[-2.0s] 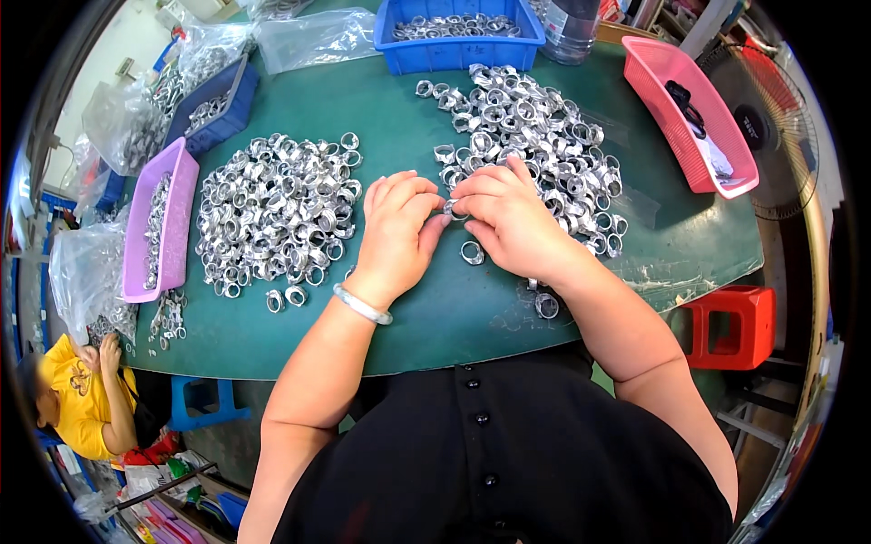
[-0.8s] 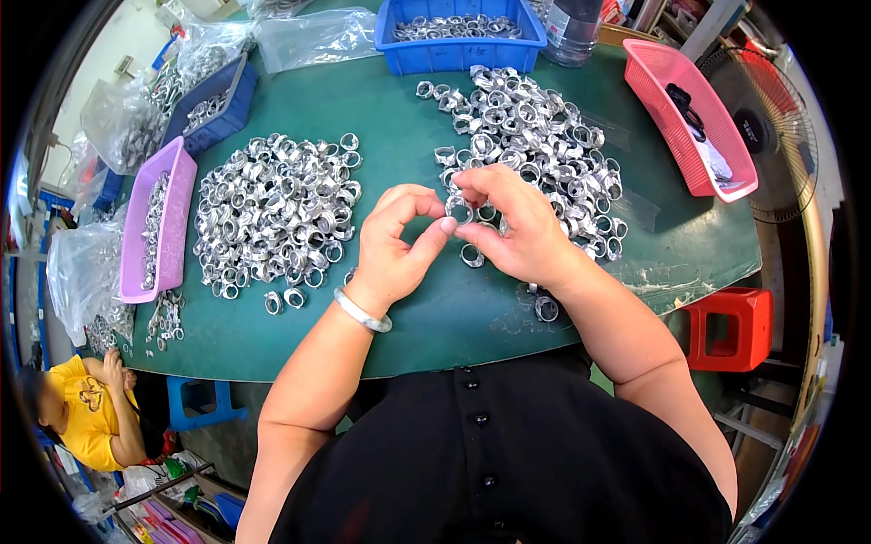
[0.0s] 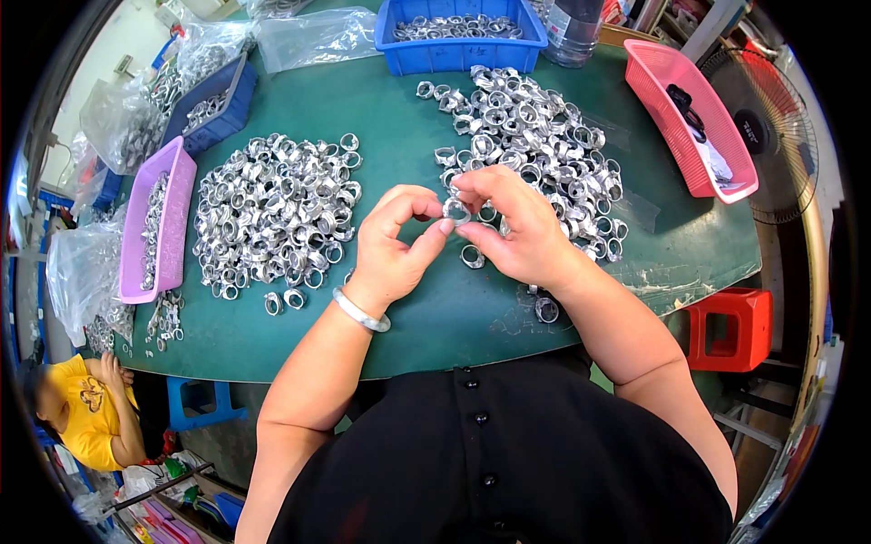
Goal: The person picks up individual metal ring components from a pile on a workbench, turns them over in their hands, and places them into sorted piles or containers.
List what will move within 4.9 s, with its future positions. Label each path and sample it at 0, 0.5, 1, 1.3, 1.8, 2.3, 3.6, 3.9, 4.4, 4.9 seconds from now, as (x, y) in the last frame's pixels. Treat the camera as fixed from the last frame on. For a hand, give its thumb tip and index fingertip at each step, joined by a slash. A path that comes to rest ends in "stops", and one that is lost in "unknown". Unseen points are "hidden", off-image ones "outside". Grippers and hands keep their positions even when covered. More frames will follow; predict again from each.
silver metal ring: (456, 211) (449, 220) (453, 215) (453, 215) (447, 213) (297, 153) hidden hidden hidden hidden
silver metal ring: (472, 256) (472, 256) (472, 256) (472, 256) (472, 256) (472, 256) (447, 214) stops
left hand: (448, 225)/(438, 213) (453, 230)/(447, 211) (451, 236)/(443, 202) (449, 234)/(442, 201) (447, 234)/(448, 195) (313, 163)/(292, 142) (457, 231)/(447, 199) (456, 233)/(450, 199) (452, 234)/(449, 197) (441, 229)/(444, 194)
right hand: (464, 227)/(457, 184) (462, 232)/(449, 192) (465, 230)/(460, 178) (465, 228)/(460, 178) (465, 229)/(459, 180) (488, 191)/(479, 171) (468, 216)/(454, 200) (468, 219)/(454, 209) (462, 229)/(468, 211) (459, 228)/(465, 207)

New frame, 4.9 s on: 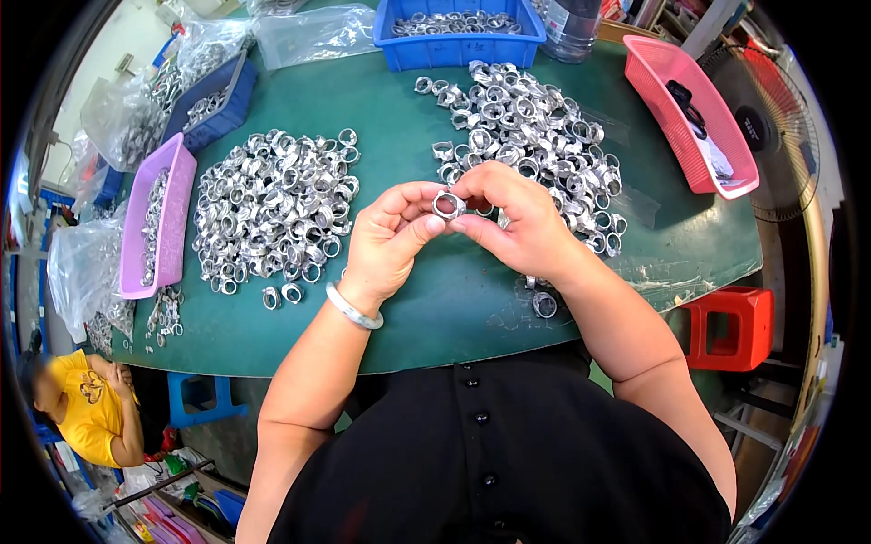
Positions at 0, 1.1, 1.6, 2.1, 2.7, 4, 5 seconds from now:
silver metal ring: (448, 205) (445, 204) (443, 212) (448, 204) (427, 197) hidden hidden
left hand: (437, 223)/(440, 189) (440, 222)/(433, 199) (446, 229)/(438, 201) (435, 216)/(440, 186) (404, 194)/(440, 178) (447, 214)/(446, 191) (445, 218)/(452, 216)
right hand: (455, 222)/(461, 201) (465, 212)/(450, 187) (463, 219)/(447, 191) (467, 213)/(456, 185) (468, 212)/(457, 188) (465, 215)/(463, 183) (460, 226)/(447, 183)

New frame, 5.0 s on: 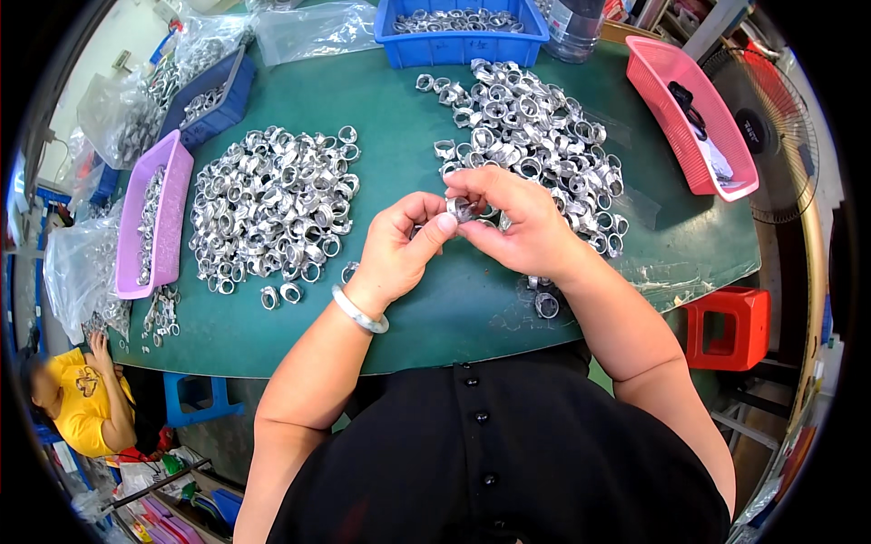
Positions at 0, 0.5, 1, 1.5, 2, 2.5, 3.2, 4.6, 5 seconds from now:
silver metal ring: hidden hidden hidden hidden hidden (448, 198) hidden (475, 201) (476, 203)
left hand: (448, 218)/(454, 215) (437, 212)/(455, 213) (438, 216)/(455, 209) (431, 210)/(448, 204) (287, 167)/(280, 166) (450, 213)/(449, 181) (471, 203)/(458, 183) (474, 212)/(468, 197) (474, 215)/(470, 199)
right hand: (462, 225)/(450, 182) (462, 222)/(451, 165) (465, 224)/(452, 166) (470, 222)/(453, 171) (474, 208)/(461, 173) (479, 206)/(457, 196) (494, 204)/(470, 185) (488, 209)/(480, 190) (484, 215)/(478, 193)

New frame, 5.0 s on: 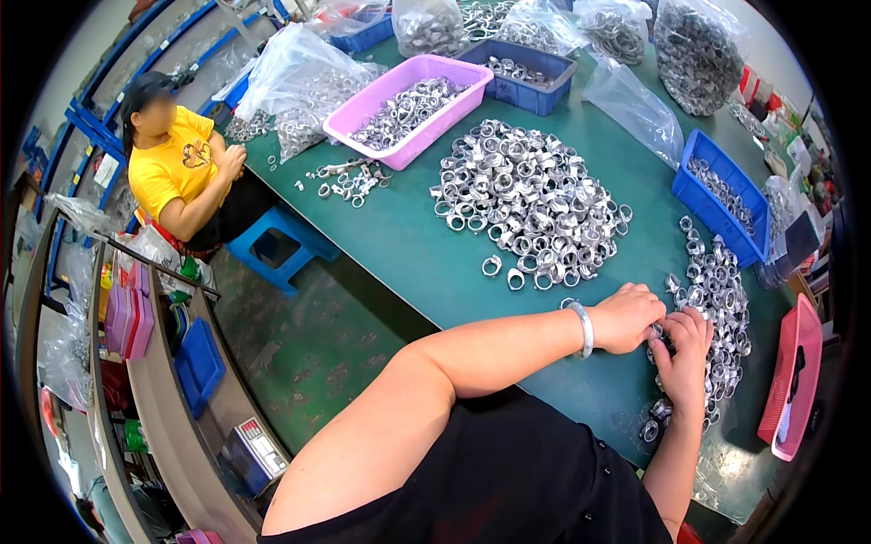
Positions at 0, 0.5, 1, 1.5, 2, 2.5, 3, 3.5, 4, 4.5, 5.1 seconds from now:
silver metal ring: (656, 330) (657, 333) (664, 316) (661, 322) (659, 323) (657, 324) (662, 321) (661, 318) (660, 320) (661, 321) (661, 305)
left hand: (649, 337)/(655, 325) (649, 338)/(653, 328) (660, 326)/(667, 312) (649, 331)/(664, 310) (649, 336)/(660, 305) (647, 338)/(662, 314) (652, 325)/(667, 304) (654, 310)/(668, 308) (654, 311)/(670, 307) (655, 315)/(669, 307) (652, 305)/(669, 288)
right hand: (654, 342)/(663, 325) (655, 343)/(664, 331) (663, 344)/(669, 328) (660, 338)/(670, 319) (659, 338)/(670, 322) (659, 338)/(671, 323) (658, 337)/(675, 322) (661, 335)/(673, 328) (661, 336)/(673, 329) (663, 335)/(674, 326) (669, 333)/(682, 318)

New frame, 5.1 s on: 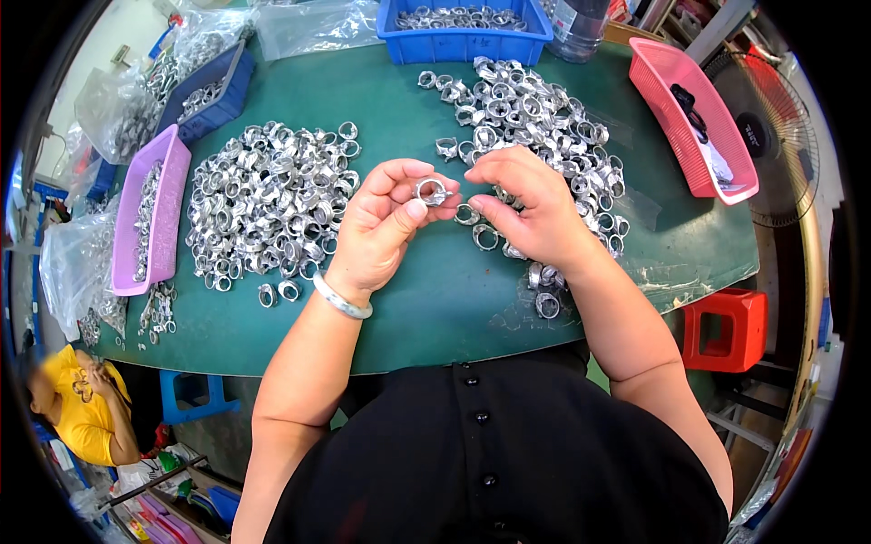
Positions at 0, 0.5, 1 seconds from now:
left hand: (419, 202)/(427, 166) (412, 193)/(421, 161) (425, 194)/(427, 186)
right hand: (477, 204)/(475, 179) (472, 228)/(468, 210) (471, 231)/(472, 203)

